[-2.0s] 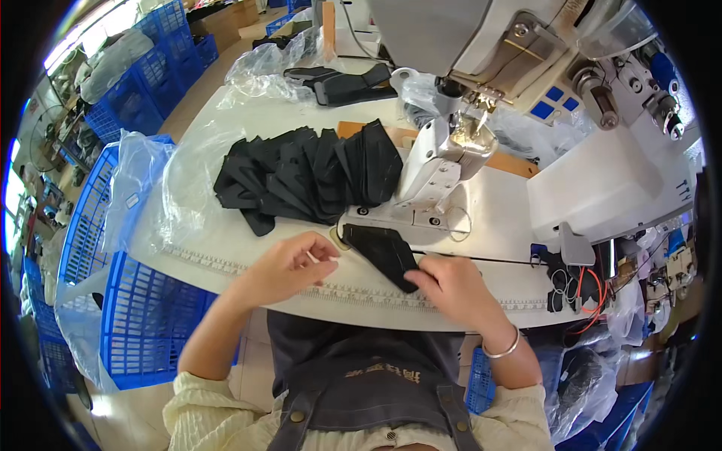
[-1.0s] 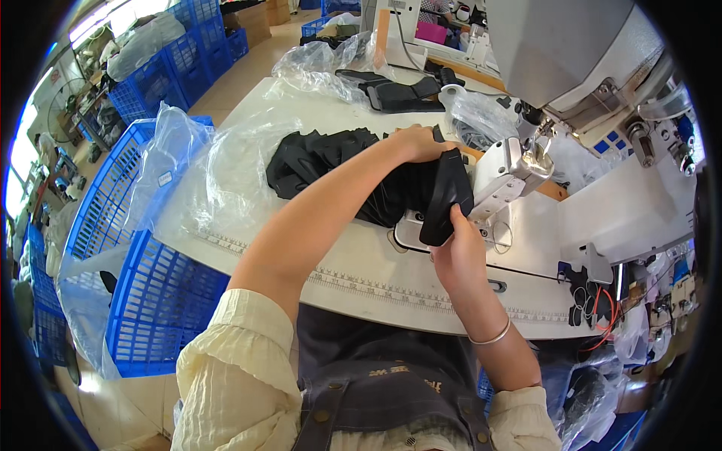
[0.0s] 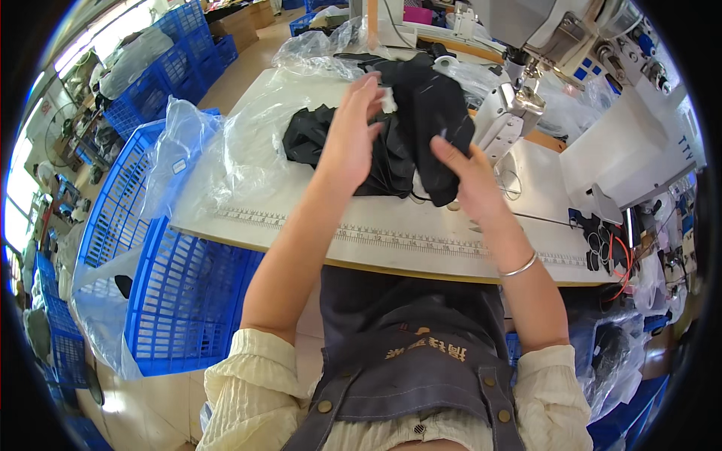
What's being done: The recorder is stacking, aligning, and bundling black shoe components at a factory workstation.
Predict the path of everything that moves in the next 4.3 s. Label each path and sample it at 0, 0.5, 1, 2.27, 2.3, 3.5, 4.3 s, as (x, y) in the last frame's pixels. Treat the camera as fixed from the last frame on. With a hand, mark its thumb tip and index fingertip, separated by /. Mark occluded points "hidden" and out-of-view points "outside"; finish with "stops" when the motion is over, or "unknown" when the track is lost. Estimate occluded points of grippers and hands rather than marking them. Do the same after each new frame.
stack of black shoe components: (435, 124) (390, 129) (392, 122) (432, 216) (433, 216) (481, 248) (449, 254)
left hand: (367, 81)/(377, 79) (373, 104)/(370, 110) (383, 120)/(369, 108) (428, 241)/(413, 157) (430, 244)/(417, 161) (437, 236)/(444, 185) (416, 271)/(442, 209)
right hand: (431, 142)/(425, 134) (383, 128)/(384, 133) (396, 138)/(416, 113) (440, 252)/(423, 183) (440, 253)/(423, 183) (481, 269)/(471, 210) (488, 253)/(474, 212)

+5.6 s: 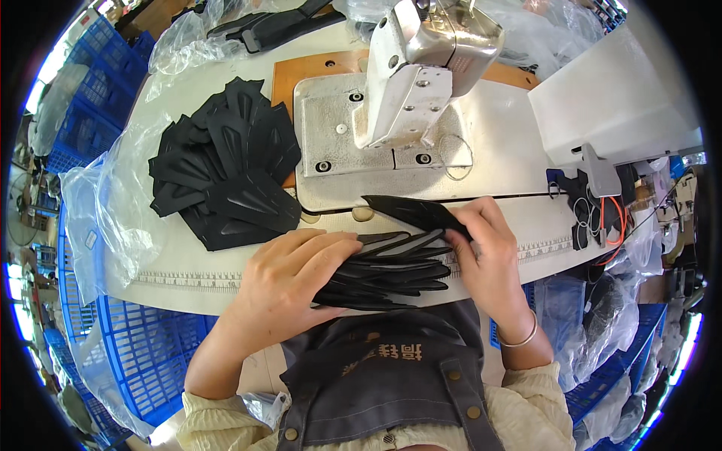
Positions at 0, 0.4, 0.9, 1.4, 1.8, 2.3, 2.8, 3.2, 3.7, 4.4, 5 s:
stack of black shoe components: (378, 268) (379, 271) (414, 254) (389, 258) (409, 247) (410, 246) (407, 251) (415, 248) (412, 271) (418, 254) (419, 258)
grey thread snips: hidden (440, 216) (536, 192) stops
left hand: (341, 310)/(353, 249) (346, 310)/(352, 253) (380, 298)/(396, 232) (364, 296)/(368, 212) (383, 287)/(386, 197) (391, 280)/(397, 207) (389, 280)/(398, 193) (400, 297)/(388, 189) (381, 305)/(397, 211) (388, 284)/(401, 199) (399, 296)/(402, 196)
right hand: (450, 236)/(450, 204) (470, 227)/(454, 197) (530, 221)/(548, 192) (418, 284)/(418, 207) (438, 278)/(442, 200) (418, 283)/(425, 187) (416, 283)/(410, 200) (431, 293)/(434, 184) (425, 285)/(418, 214) (418, 303)/(421, 194) (426, 284)/(419, 201)

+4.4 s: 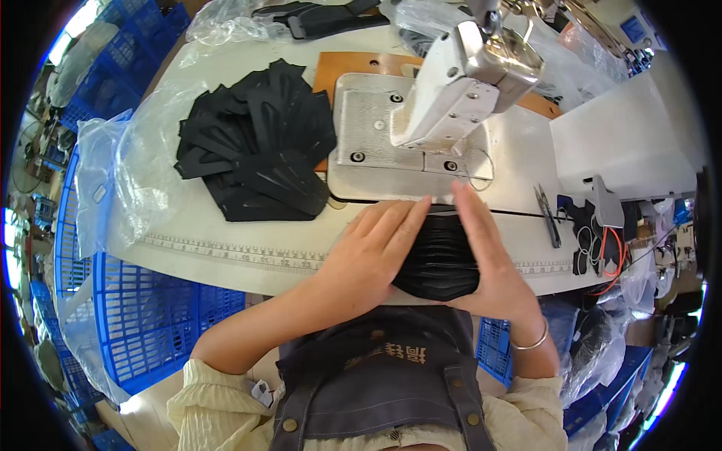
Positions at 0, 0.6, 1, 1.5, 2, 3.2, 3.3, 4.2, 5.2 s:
stack of black shoe components: (434, 255) (435, 259) (427, 266) (426, 254) (416, 249) stops
bunch of loose black shoe components: (269, 145) (269, 145) (269, 145) (269, 145) (269, 145) (269, 168) (269, 171) (270, 162) (308, 159)
left hand: (399, 281)/(427, 200) (408, 294)/(428, 198) (417, 313)/(434, 195) (413, 294)/(425, 182) (330, 247)/(346, 138) (236, 244)/(260, 185) (238, 255)/(265, 202) (232, 171)/(271, 164) (287, 144)/(322, 138)
right hand: (426, 303)/(447, 198) (435, 287)/(445, 204) (416, 304)/(447, 196) (412, 299)/(442, 194) (423, 298)/(432, 217) (421, 297)/(430, 213) unknown

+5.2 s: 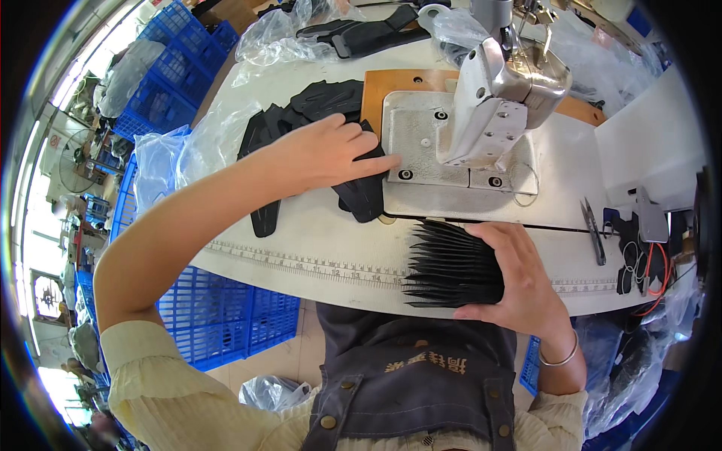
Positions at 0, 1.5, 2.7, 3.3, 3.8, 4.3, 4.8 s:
left hand: (338, 161)/(371, 156) (429, 317)/(461, 320) (434, 305)/(463, 197) (448, 315)/(463, 207) (445, 311)/(460, 207) (435, 305)/(458, 208) (429, 309)/(427, 202)
right hand: (458, 310)/(472, 227) (460, 299)/(468, 220) (463, 300)/(471, 201) (466, 317)/(481, 215) (462, 317)/(471, 234) (460, 306)/(478, 212) (444, 314)/(465, 202)

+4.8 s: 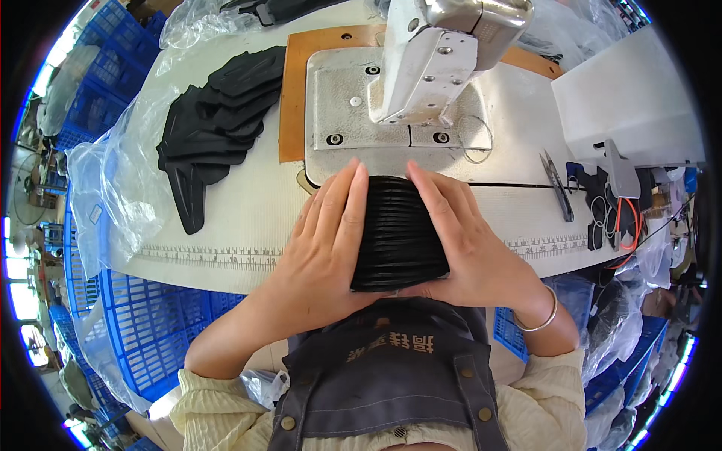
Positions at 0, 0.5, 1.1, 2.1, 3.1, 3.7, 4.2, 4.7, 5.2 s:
left hand: (384, 287)/(365, 168) (392, 273)/(379, 170) (387, 281)/(387, 181) (386, 277)/(380, 177) (387, 280)/(377, 179) (392, 282)/(377, 181) (397, 284)/(376, 182) (399, 283)/(376, 180) (400, 281)/(374, 173)
right hand: (401, 291)/(409, 164) (401, 289)/(401, 169) (432, 305)/(476, 224) (421, 309)/(446, 302) (417, 311)/(430, 262) (412, 315)/(426, 267) (412, 319)/(429, 267) (410, 320)/(428, 270) (410, 311)/(431, 260)

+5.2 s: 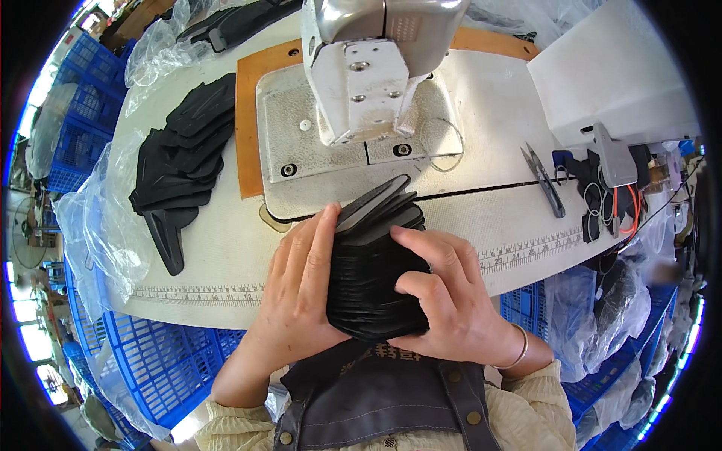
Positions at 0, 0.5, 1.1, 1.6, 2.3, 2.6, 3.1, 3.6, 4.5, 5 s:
stack of black shoe components: (375, 265) (370, 251) (378, 245) (374, 243) (375, 243) (380, 243) (375, 236) (372, 247) (379, 249) (375, 261)
single black shoe component: hidden hidden hidden (396, 297) (386, 317) (390, 332) (451, 318) (355, 306) hidden hidden
left hand: (378, 304)/(330, 203) (379, 298)/(341, 199) (378, 289)/(344, 195) (383, 298)/(335, 184) (373, 305)/(334, 184) (367, 295)/(337, 184) (367, 288)/(333, 182) (350, 320)/(342, 188) (380, 308)/(341, 194) (371, 305)/(351, 189)
right hand: (393, 332)/(401, 287) (385, 301)/(351, 188) (402, 298)/(392, 294) (397, 304)/(389, 302) (401, 322)/(398, 316) (417, 342)/(397, 344) (472, 354)/(458, 313) (372, 305)/(370, 294) (404, 291)/(385, 186) (393, 299)/(360, 184)

